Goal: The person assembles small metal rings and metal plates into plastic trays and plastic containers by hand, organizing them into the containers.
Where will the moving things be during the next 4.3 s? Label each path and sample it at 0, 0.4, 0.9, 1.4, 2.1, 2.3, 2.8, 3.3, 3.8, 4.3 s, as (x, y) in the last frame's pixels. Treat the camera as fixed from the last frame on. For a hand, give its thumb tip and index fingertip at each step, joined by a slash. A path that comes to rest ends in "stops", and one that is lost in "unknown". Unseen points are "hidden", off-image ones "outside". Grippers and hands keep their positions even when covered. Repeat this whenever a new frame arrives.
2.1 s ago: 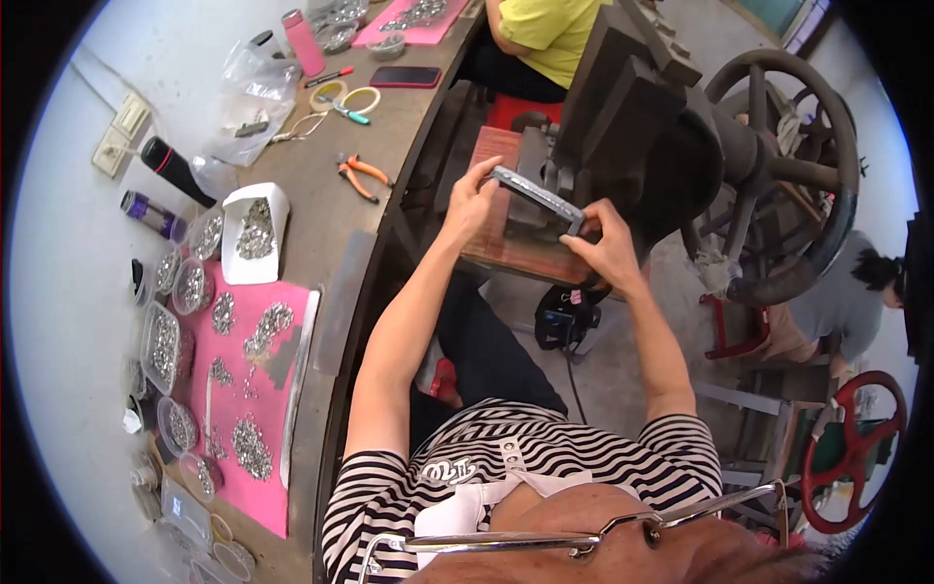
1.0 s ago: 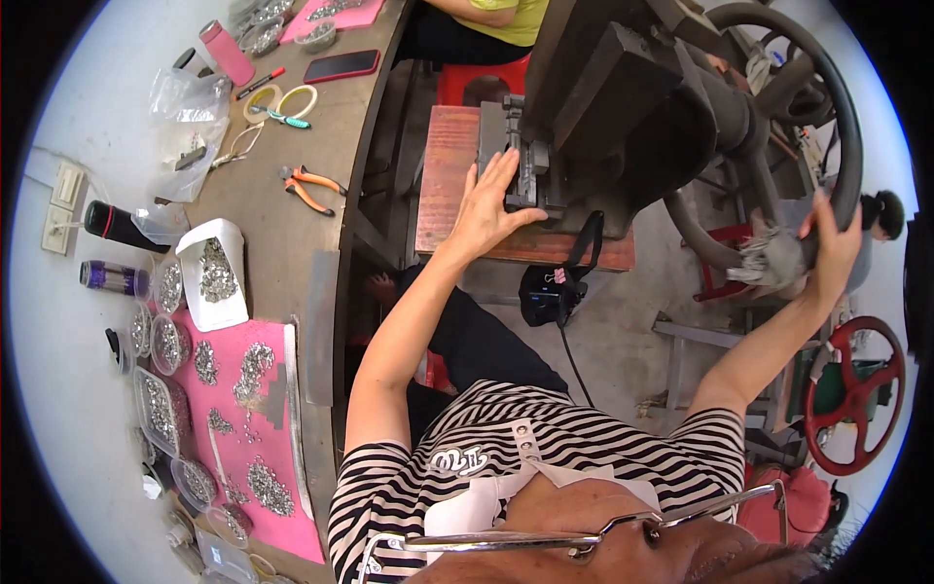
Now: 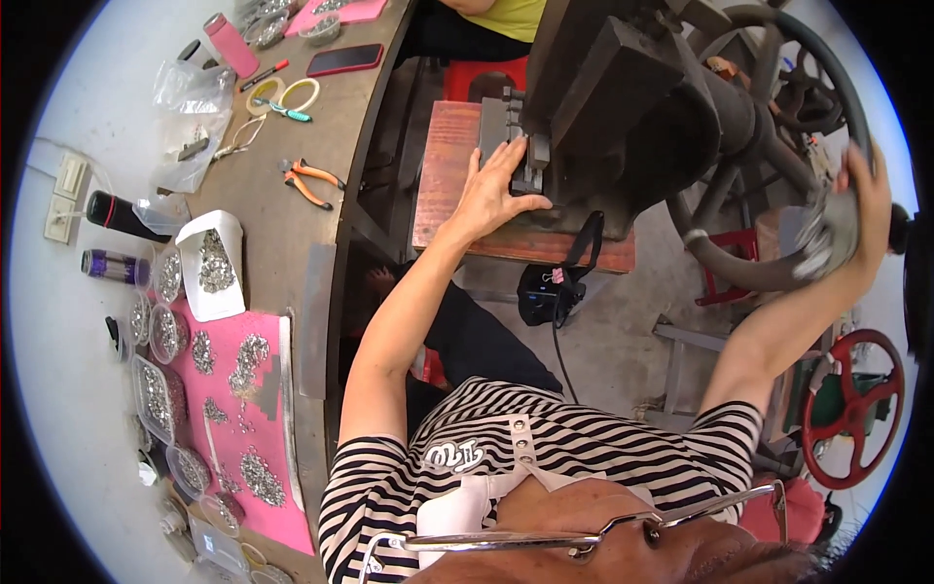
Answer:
hinged steel bar jig: (522, 168) (532, 165) (485, 170) (521, 172) (357, 339) (335, 388) (298, 413) (301, 408) (298, 439) (299, 430)
dark iron press handwheel: (762, 134) (768, 143) (822, 178) (845, 193) (451, 558) stops
left hand: (548, 208)/(520, 138) (548, 206)/(523, 137) (485, 135)/(480, 103) (504, 177)/(499, 150) (358, 360)/(342, 351) (344, 406)/(326, 402) (313, 428)/(295, 427) (312, 421)/(293, 419) (318, 505)/(306, 498) (315, 442)/(289, 448)
right hand: (845, 152)/(845, 147) (837, 174)/(841, 176) (836, 161)/(860, 148) (853, 113)/(856, 104) (395, 321)/(365, 299) (363, 350)/(333, 351) (315, 384)/(286, 386) (317, 395)/(280, 384) (311, 396)/(286, 387) (309, 393)/(289, 387)

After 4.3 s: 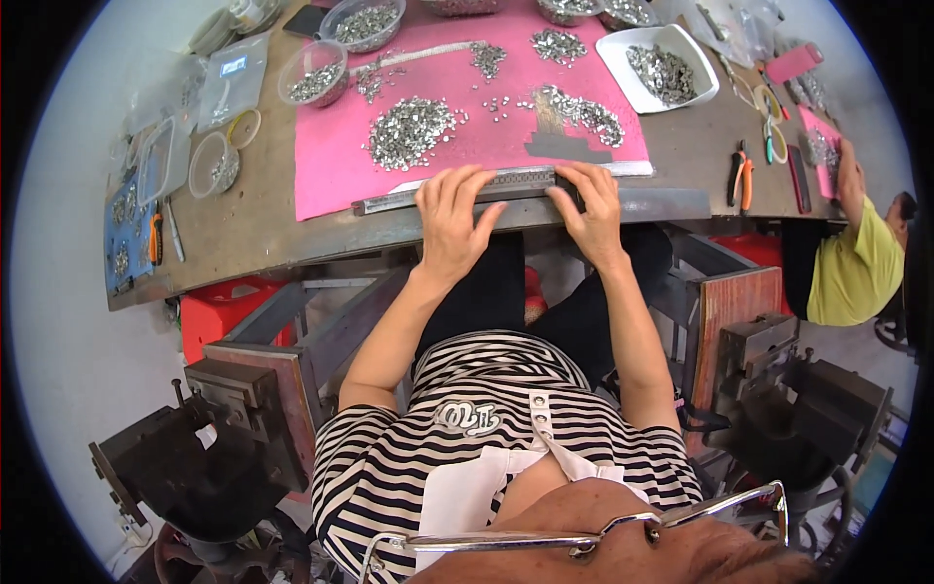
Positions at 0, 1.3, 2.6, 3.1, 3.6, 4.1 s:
hinged steel bar jig: (514, 184) (563, 181) (563, 181) (540, 184) (556, 180) (555, 181)
left hand: (496, 203)/(487, 172) (566, 157)/(564, 115) (563, 139)/(561, 134) (530, 180)/(529, 172) (530, 181)/(529, 173) (543, 177)/(536, 162)
right hand: (553, 189)/(562, 167) (593, 158)/(590, 132) (593, 140)/(597, 137) (552, 181)/(556, 176) (587, 161)/(588, 155) (600, 142)/(604, 140)

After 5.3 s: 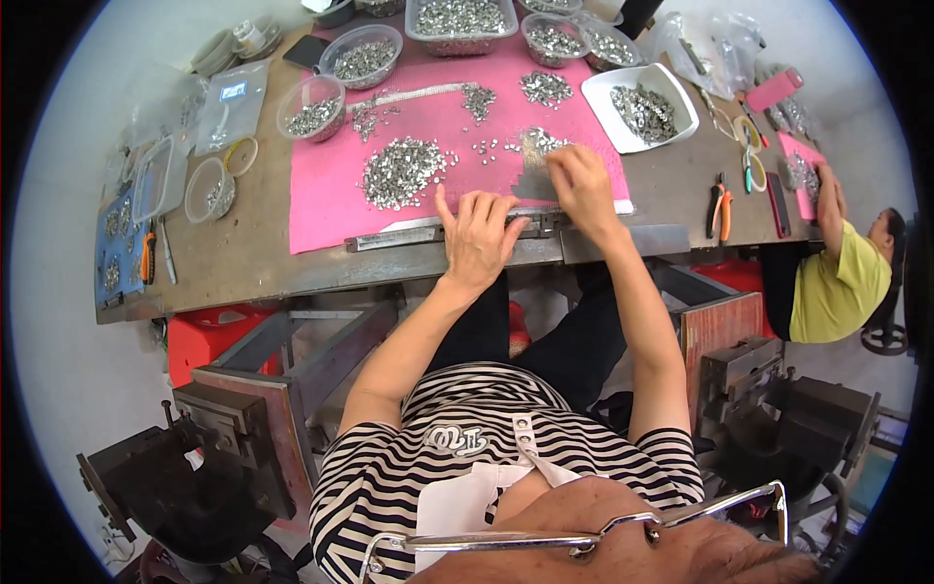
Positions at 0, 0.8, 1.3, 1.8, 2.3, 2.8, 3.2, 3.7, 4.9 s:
hinged steel bar jig: (531, 223) (524, 220) (524, 224) (524, 224) (489, 238) (492, 243) (476, 234) (449, 232) (449, 232)
left hand: (522, 220)/(513, 202) (514, 219)/(513, 201) (511, 217)/(514, 201) (508, 215)/(512, 200) (459, 206)/(415, 174) (480, 210)/(438, 170) (479, 221)/(475, 192) (436, 194)/(432, 189) (470, 228)/(466, 224)
right hand: (551, 168)/(548, 160) (553, 135)/(552, 132) (543, 217)/(543, 211) (545, 220)/(542, 212) (545, 215)/(540, 209) (550, 211)/(543, 202) (552, 209)/(547, 202) (477, 148)/(474, 144) (486, 184)/(481, 178)

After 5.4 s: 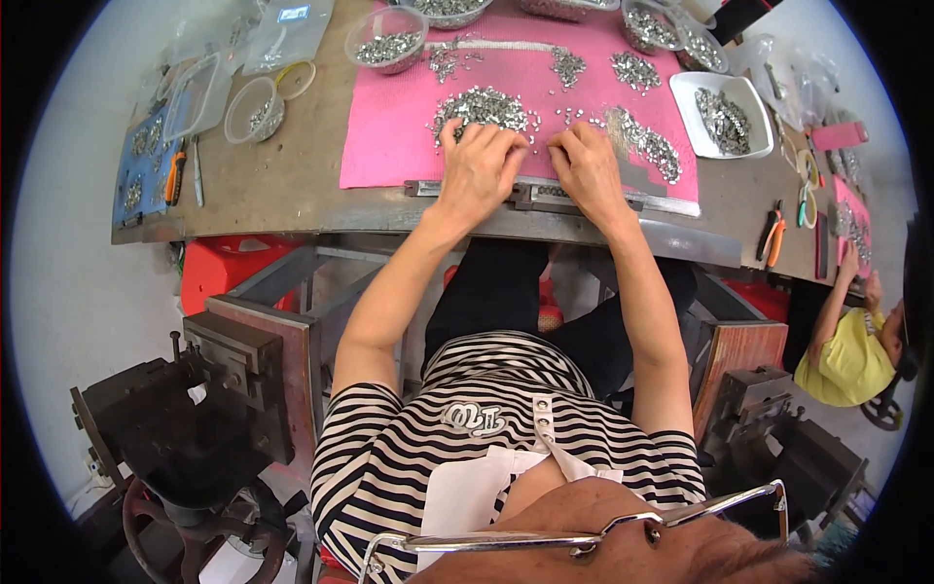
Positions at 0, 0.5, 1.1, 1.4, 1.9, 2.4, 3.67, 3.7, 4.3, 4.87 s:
hinged steel bar jig: (543, 194) (543, 194) (543, 194) (543, 194) (543, 194) (543, 194) (574, 201) (575, 201) (553, 196) (553, 196)
left hand: (524, 155)/(523, 148) (520, 146)/(518, 140) (510, 156)/(508, 152) (512, 154)/(508, 148) (548, 196)/(548, 187) (528, 172)/(527, 165) (560, 194)/(557, 188) (560, 194)/(558, 188) (526, 157)/(525, 152) (521, 146)/(520, 141)
right hand: (554, 148)/(555, 142) (564, 192)/(566, 187) (551, 156)/(549, 151) (544, 151)/(544, 146) (571, 186)/(575, 181) (571, 189)/(572, 184) (580, 201)/(586, 194) (580, 201)/(586, 194) (587, 201)/(585, 192) (539, 128)/(541, 125)

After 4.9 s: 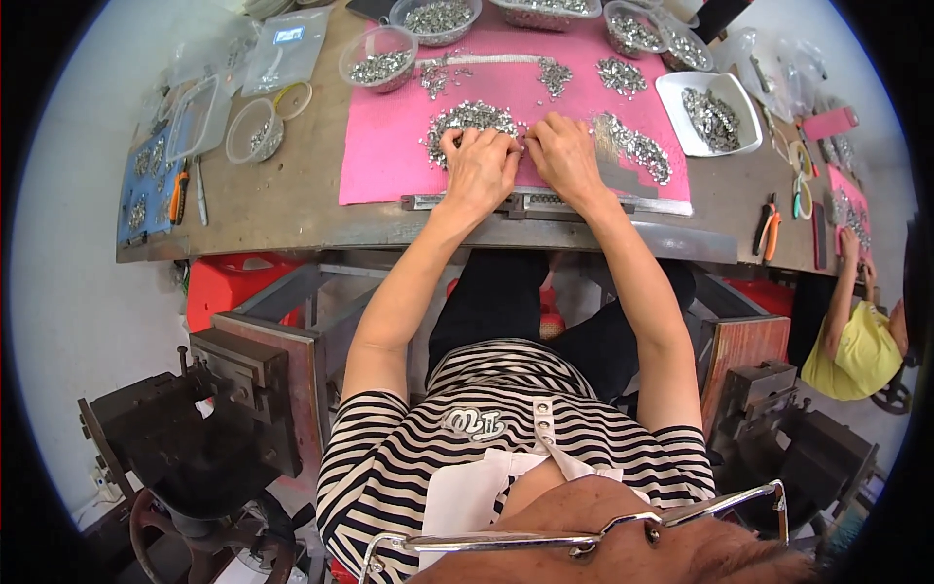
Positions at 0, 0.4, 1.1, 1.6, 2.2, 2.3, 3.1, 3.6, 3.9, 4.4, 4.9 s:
hinged steel bar jig: (541, 204) (541, 204) (541, 204) (579, 206) (589, 205) (591, 205) (567, 205) (569, 214) (569, 209) (552, 202) (552, 202)
left hand: (515, 157)/(513, 151) (514, 153)/(512, 148) (532, 172)/(531, 166) (567, 205)/(568, 197) (578, 204)/(571, 187) (576, 204)/(569, 188) (524, 217)/(509, 193) (522, 230)/(511, 215) (523, 226)/(512, 210) (540, 181)/(525, 139) (558, 212)/(550, 166)
right hand: (531, 138)/(533, 135) (530, 137)/(535, 133) (577, 165)/(581, 162) (587, 207)/(591, 201) (607, 198)/(607, 189) (607, 198)/(607, 189) (601, 210)/(614, 193) (605, 234)/(616, 217) (607, 231)/(617, 213) (588, 177)/(591, 148) (576, 182)/(562, 159)

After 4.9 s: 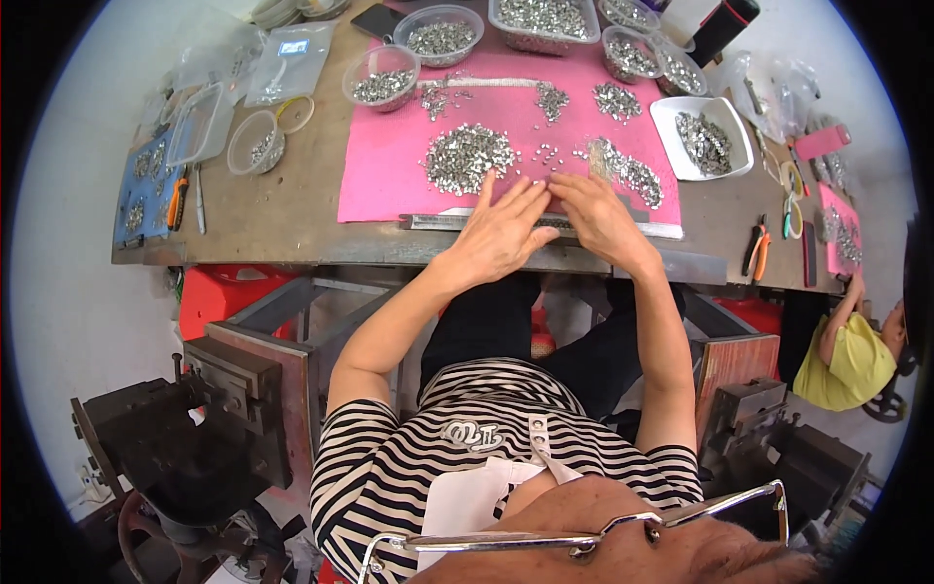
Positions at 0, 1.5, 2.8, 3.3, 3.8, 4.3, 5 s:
left hand: (551, 235)/(544, 189) (518, 160)/(516, 153) (505, 181)/(503, 176) (530, 156)/(529, 149) (517, 149)/(515, 145) (516, 171)/(515, 167) (510, 191)/(507, 187)
right hand: (569, 205)/(556, 182) (547, 187)/(549, 182) (542, 224)/(543, 218) (549, 164)/(553, 160) (548, 169)/(551, 165) (557, 192)/(558, 188) (556, 207)/(554, 200)

